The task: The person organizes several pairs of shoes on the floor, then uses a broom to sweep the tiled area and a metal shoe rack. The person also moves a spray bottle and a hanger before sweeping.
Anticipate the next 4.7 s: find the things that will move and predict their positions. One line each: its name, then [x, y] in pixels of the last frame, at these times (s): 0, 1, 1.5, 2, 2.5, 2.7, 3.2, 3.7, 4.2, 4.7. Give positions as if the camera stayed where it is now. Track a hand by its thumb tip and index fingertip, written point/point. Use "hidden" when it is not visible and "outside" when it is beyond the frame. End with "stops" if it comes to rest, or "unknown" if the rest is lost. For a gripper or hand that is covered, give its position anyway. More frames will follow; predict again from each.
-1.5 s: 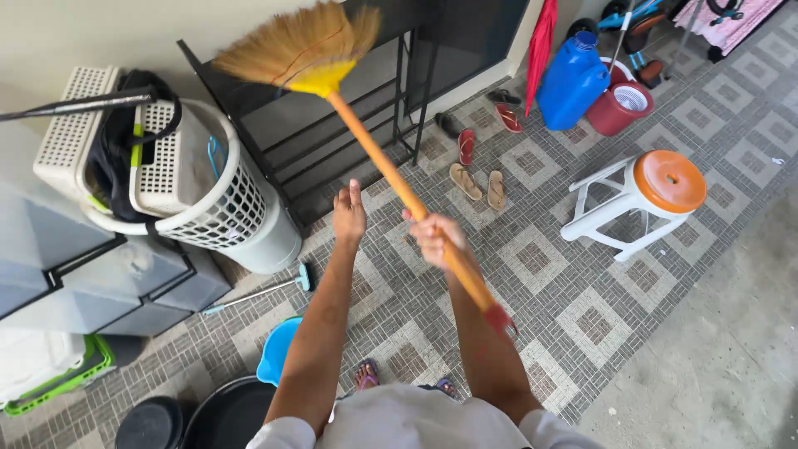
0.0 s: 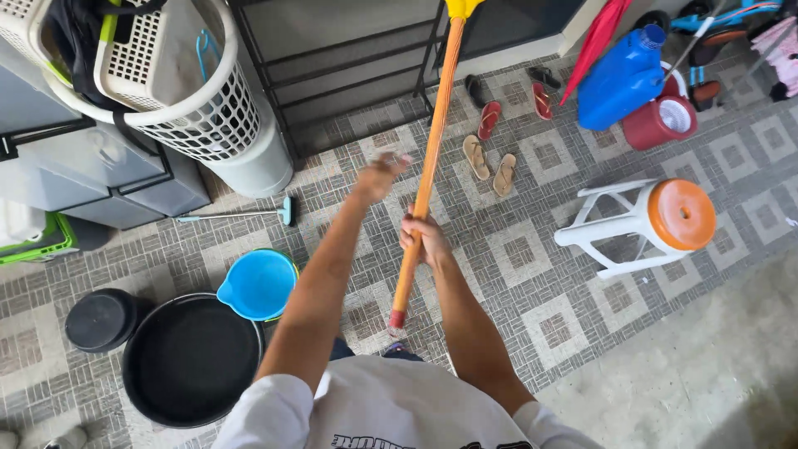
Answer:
straw broom with orange handle: [446, 85] outside outside outside [588, 7] [639, 118] [709, 380] outside outside outside
black metal shoe rack: [343, 62] [343, 62] [361, 58] [351, 52] [404, 38] [463, 80] [607, 215] [653, 293] [675, 299] [651, 299]
left hand: [406, 162]/[394, 165] [318, 46]/[319, 58] [325, 11]/[335, 25] [341, 15]/[340, 12] [392, 15]/[392, 3] [450, 67]/[453, 55] [591, 207]/[587, 205] [645, 277]/[645, 273] [652, 269]/[643, 269] [562, 372]/[566, 350]
right hand: [406, 224]/[408, 212] outside/[400, 13] outside outside [526, 13]/[525, 28] [579, 99]/[579, 111] [681, 323]/[673, 329] [712, 408]/[701, 409] [701, 416]/[695, 414] [666, 421]/[665, 420]

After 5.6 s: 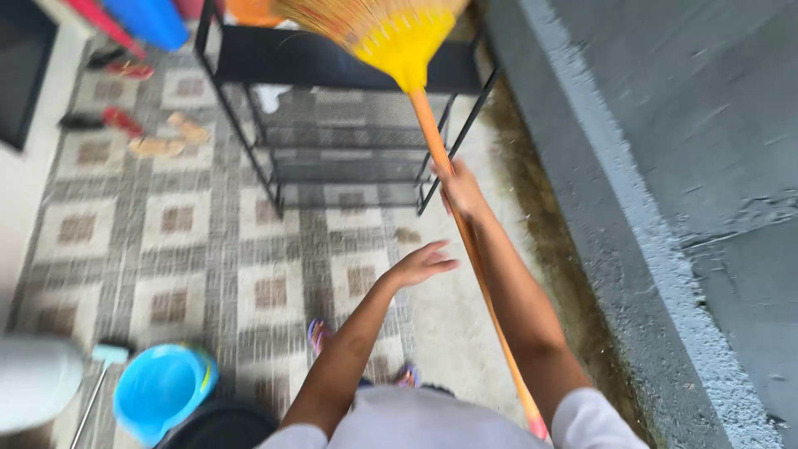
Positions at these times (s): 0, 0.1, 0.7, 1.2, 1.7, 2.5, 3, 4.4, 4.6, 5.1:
straw broom with orange handle: [433, 137] [405, 116] [372, 140] [439, 167] [354, 157] [358, 149] [379, 141] [374, 195] [384, 182] [413, 243]
left hand: [453, 259]/[446, 238] [461, 258]/[463, 233] [386, 240]/[368, 219] [339, 157]/[313, 115] [345, 157]/[326, 120] [343, 181]/[321, 149] [340, 212]/[321, 184] [344, 251]/[337, 229] [350, 253]/[336, 231] [338, 246]/[333, 229]
right hand: [434, 159]/[437, 160] [410, 152]/[415, 147] [392, 192]/[396, 166] [451, 213]/[457, 199] [378, 203]/[381, 186] [384, 193]/[386, 178] [394, 195]/[399, 207] [398, 254]/[397, 240] [414, 230]/[410, 220] [429, 308]/[434, 278]

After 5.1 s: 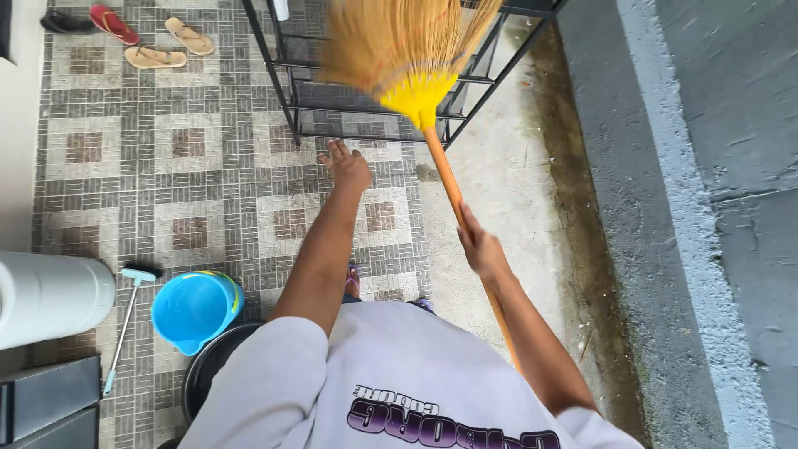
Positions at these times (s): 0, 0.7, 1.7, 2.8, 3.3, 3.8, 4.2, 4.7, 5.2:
straw broom with orange handle: [443, 166] [374, 149] [485, 130] [475, 140] [374, 154] [407, 128] [454, 164] [411, 200] [451, 175]
left hand: [358, 175]/[352, 158] [339, 185]/[328, 172] [357, 175]/[349, 155] [364, 130]/[352, 109] [358, 185]/[347, 173] [357, 191]/[349, 185] [316, 206]/[303, 199] [378, 213]/[365, 199] [339, 220]/[321, 209]
right hand: [457, 230]/[463, 201] [399, 185]/[395, 176] [486, 176]/[493, 164] [478, 179]/[482, 163] [409, 187]/[402, 181] [429, 193]/[425, 169] [461, 202]/[460, 178] [428, 245]/[425, 219] [453, 201]/[454, 185]

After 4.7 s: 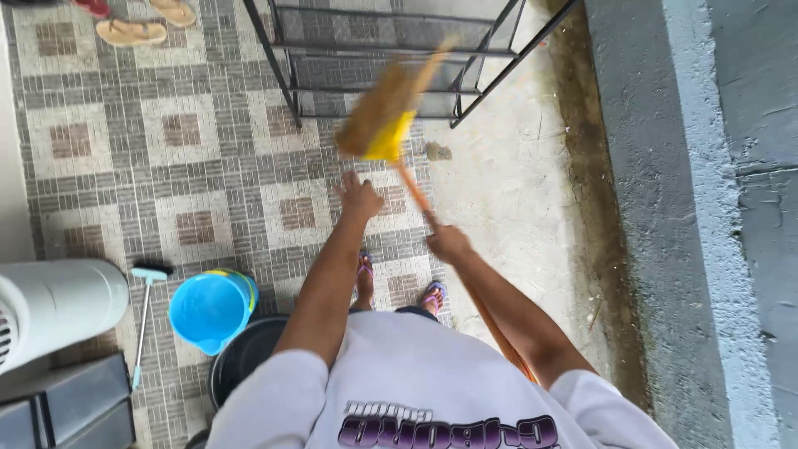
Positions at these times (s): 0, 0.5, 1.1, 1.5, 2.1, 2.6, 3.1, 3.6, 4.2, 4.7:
straw broom with orange handle: [414, 190] [458, 162] [360, 170] [471, 166] [376, 184] [338, 168] [413, 158] [385, 189] [418, 149] [477, 163]
left hand: [379, 202]/[364, 187] [336, 210]/[316, 197] [381, 183]/[361, 170] [392, 198]/[371, 193] [397, 190]/[392, 203] [338, 167]/[325, 165] [342, 165]/[326, 160] [374, 147]/[347, 139] [404, 98]/[357, 87] [380, 146]/[365, 146]
right hand: [430, 239]/[429, 211] [458, 190]/[461, 171] [388, 209]/[384, 190] [474, 206]/[478, 191] [410, 234]/[407, 229] [358, 208]/[358, 199] [414, 191]/[416, 177] [437, 288]/[426, 245] [471, 284]/[486, 237] [499, 307]/[505, 255]

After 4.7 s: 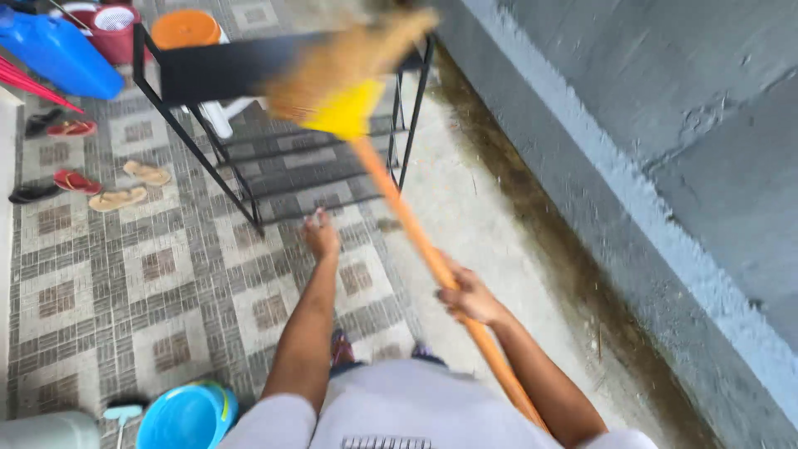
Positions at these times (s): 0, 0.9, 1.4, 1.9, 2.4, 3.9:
straw broom with orange handle: [383, 181] [269, 151] [295, 150] [362, 129] [381, 126] [334, 117]
left hand: [319, 200]/[310, 207] [312, 183]/[315, 191] [297, 189]/[300, 202] [291, 175]/[297, 189] [298, 159]/[301, 172] [293, 163]/[284, 164]
right hand: [440, 292]/[432, 247] [338, 226]/[334, 208] [346, 240]/[346, 224] [377, 229]/[381, 222] [393, 212]/[393, 199] [351, 163]/[354, 177]

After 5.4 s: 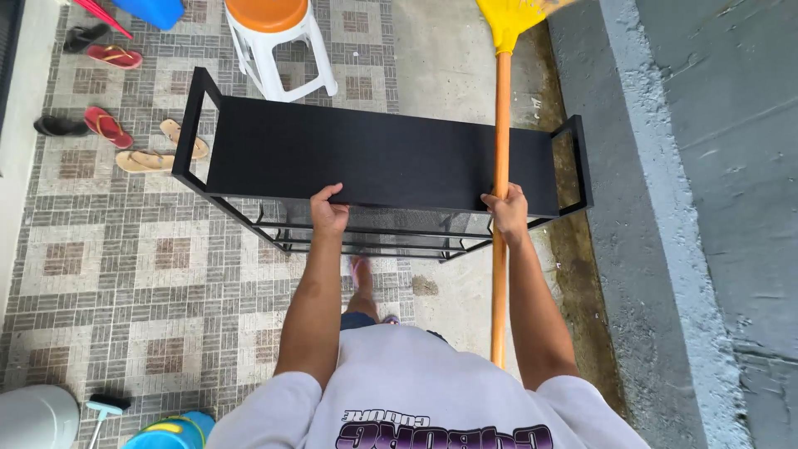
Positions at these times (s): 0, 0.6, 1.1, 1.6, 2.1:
straw broom with orange handle: [503, 112] [504, 53] outside outside outside
black metal shoe rack: [380, 177] [406, 111] [467, 34] outside [428, 1]
left hand: [338, 186]/[336, 181] [378, 111]/[374, 111] [437, 24]/[436, 23] outside outside
right hand: [485, 196]/[493, 198] [480, 158]/[495, 145] [524, 79]/[548, 72] [517, 35]/[536, 32] [460, 45]/[478, 53]

